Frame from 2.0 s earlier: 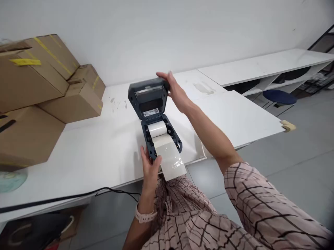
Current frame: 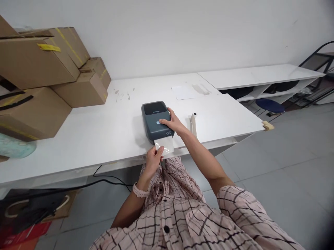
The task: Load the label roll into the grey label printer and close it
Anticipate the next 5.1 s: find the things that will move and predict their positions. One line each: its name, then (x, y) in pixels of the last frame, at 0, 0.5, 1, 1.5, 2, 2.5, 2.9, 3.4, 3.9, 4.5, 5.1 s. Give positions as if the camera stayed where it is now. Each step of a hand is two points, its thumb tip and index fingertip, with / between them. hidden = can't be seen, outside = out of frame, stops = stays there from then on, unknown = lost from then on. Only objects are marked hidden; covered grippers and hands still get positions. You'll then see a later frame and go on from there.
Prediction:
grey label printer: (157, 121) (158, 122) (158, 120) (155, 110) (155, 110) (156, 111) (155, 111) (155, 111) (154, 110) stops
large white label roll: (156, 117) (156, 117) (156, 117) (156, 117) (154, 116) (167, 99) (175, 104) stops
small white label roll: (194, 115) (194, 115) (194, 115) (194, 115) (194, 115) (194, 115) (194, 115) (192, 116) (156, 120) stops
left hand: (164, 147)/(162, 153) (145, 139)/(147, 138) (144, 134)/(142, 125) (146, 117)/(140, 110) (146, 124)/(146, 118) (146, 124)/(145, 117) (146, 124)/(144, 117) (147, 124)/(145, 117) (147, 124)/(145, 117) (152, 120)/(145, 113) (159, 134)/(145, 129)
right hand: (160, 121)/(167, 108) (168, 118)/(168, 111) (181, 120)/(173, 114) (157, 78)/(163, 72) (154, 116)/(149, 108) (170, 111)/(161, 96) (177, 110)/(174, 102) (192, 119)/(188, 116) (155, 120)/(148, 114) (166, 132)/(157, 131) (166, 72)/(160, 71)

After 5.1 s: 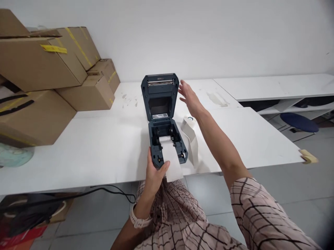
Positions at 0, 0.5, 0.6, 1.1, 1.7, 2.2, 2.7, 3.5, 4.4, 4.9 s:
grey label printer: (163, 124) (166, 139) (167, 140) (167, 139) (166, 140) (166, 142) (167, 141) (161, 124) stops
small white label roll: (165, 140) hidden hidden hidden hidden hidden hidden (164, 138) (221, 130) (208, 136)
left hand: (168, 160)/(150, 147) (161, 165)/(146, 148) (160, 164)/(146, 148) (177, 172)/(176, 185) (179, 173)/(177, 185) (166, 173)/(169, 185) (149, 168)/(152, 164) (155, 141)/(147, 126) unknown
right hand: (183, 84)/(175, 80) (182, 138)/(177, 126) (179, 144)/(181, 129) (179, 145)/(180, 132) (178, 146)/(180, 132) (169, 143)/(177, 120) (185, 141)/(182, 129) (159, 133)/(158, 135) (220, 135)/(215, 121) (205, 129)/(201, 114)

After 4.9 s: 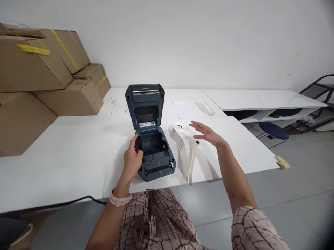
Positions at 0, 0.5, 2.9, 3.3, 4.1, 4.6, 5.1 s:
grey label printer: (149, 134) (152, 134) (154, 155) (155, 153) (152, 154) (152, 151) (153, 149)
left hand: (140, 151)/(137, 134) (141, 151)/(135, 134) (153, 168)/(130, 154) (151, 168)/(135, 154) (157, 193)/(155, 205) (164, 195)/(162, 207) (163, 193)/(158, 208)
right hand: (193, 138)/(189, 123) (171, 126)/(166, 117) (166, 162)/(162, 148) (168, 158)/(168, 147) (161, 165)/(154, 159) (159, 166)/(154, 157) (152, 171)/(148, 161)

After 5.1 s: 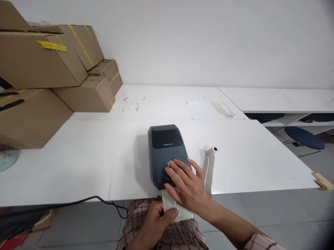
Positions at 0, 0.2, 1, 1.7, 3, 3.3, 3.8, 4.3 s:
grey label printer: (168, 156) (168, 156) (169, 157) (170, 157) (169, 138) (170, 142) (166, 133) (166, 132)
left hand: (178, 207)/(172, 221) (175, 207)/(168, 225) (154, 179)/(145, 159) (151, 180)/(146, 156) (154, 153)/(148, 134) stops
right hand: (166, 181)/(163, 170) (167, 183)/(161, 169) (199, 172)/(193, 154) (202, 173)/(195, 151) (162, 158)/(153, 137) (159, 148)/(151, 128) (159, 150)/(150, 121) (161, 154)/(151, 126)

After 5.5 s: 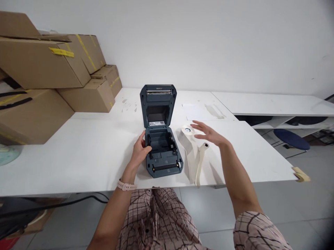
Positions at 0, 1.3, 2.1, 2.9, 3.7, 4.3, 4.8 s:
grey label printer: (160, 132) (160, 130) (160, 129) (160, 129) (161, 131) (163, 148) (163, 148)
small white label roll: (205, 146) (160, 149) stops
left hand: (150, 147)/(145, 131) (153, 145)/(139, 132) (154, 143)/(142, 132) (154, 143)/(143, 132) (164, 172)/(143, 153) (156, 159)/(140, 146) (150, 172)/(143, 163)
right hand: (196, 137)/(193, 123) (165, 164)/(159, 161) (164, 165)/(159, 159) (161, 175)/(156, 165) (186, 78)/(169, 81) (175, 158)/(182, 142) (176, 157)/(177, 145)

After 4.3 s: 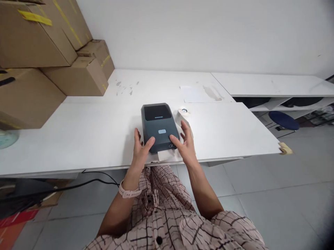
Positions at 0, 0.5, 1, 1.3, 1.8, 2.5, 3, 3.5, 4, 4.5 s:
grey label printer: (159, 127) (160, 128) (159, 128) (159, 127) (159, 122) (157, 112) stops
large white label roll: (184, 113) (184, 113) (184, 113) (184, 113) (184, 113) (184, 113) (184, 113) (184, 113) (184, 112) (167, 104)
small white label roll: (158, 127) (158, 127) (158, 127) (158, 127) (158, 127) (156, 125) (161, 124) (180, 123) (178, 125) (178, 125)
left hand: (153, 137)/(137, 127) (148, 148)/(141, 142) (165, 155)/(160, 165) (148, 152)/(150, 158) (142, 129)/(138, 125) (149, 128)/(145, 117) (147, 130)/(145, 116) stops
right hand: (171, 135)/(178, 121) (172, 135)/(174, 125) (170, 137)/(172, 124) (160, 142)/(159, 134) (187, 115)/(180, 98) (159, 115)/(153, 116) (166, 128)/(154, 122) (181, 126)/(176, 125) (188, 120)/(183, 108) (171, 118)/(164, 105)

